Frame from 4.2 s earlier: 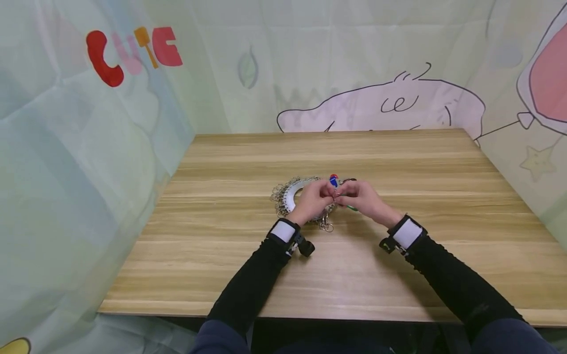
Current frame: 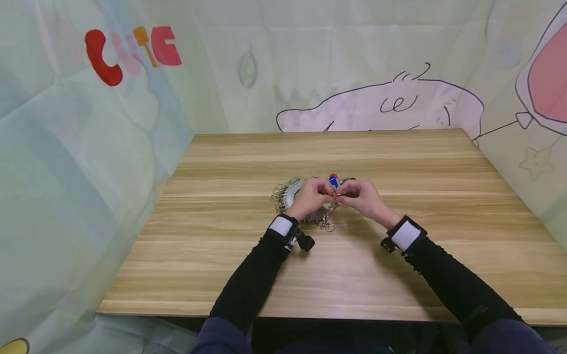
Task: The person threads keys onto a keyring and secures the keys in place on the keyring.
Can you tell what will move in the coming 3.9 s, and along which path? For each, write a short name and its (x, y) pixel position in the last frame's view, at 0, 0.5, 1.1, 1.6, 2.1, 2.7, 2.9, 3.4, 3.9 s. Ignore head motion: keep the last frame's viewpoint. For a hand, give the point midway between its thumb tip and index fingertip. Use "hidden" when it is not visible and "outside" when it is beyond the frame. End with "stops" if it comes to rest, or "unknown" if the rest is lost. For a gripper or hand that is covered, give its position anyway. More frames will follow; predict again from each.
left hand: (321, 198) (322, 198) (322, 197) (319, 197) (319, 196) (320, 196) (320, 196) (311, 194) (281, 195)
right hand: (324, 197) (326, 199) (325, 200) (326, 199) (336, 187) (334, 185) (335, 185) (340, 185) (347, 185)

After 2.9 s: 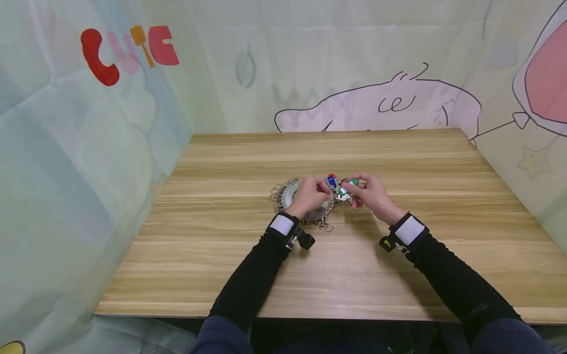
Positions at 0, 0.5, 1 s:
left hand: (318, 196) (310, 194) (279, 195)
right hand: (333, 185) (338, 185) (345, 185)

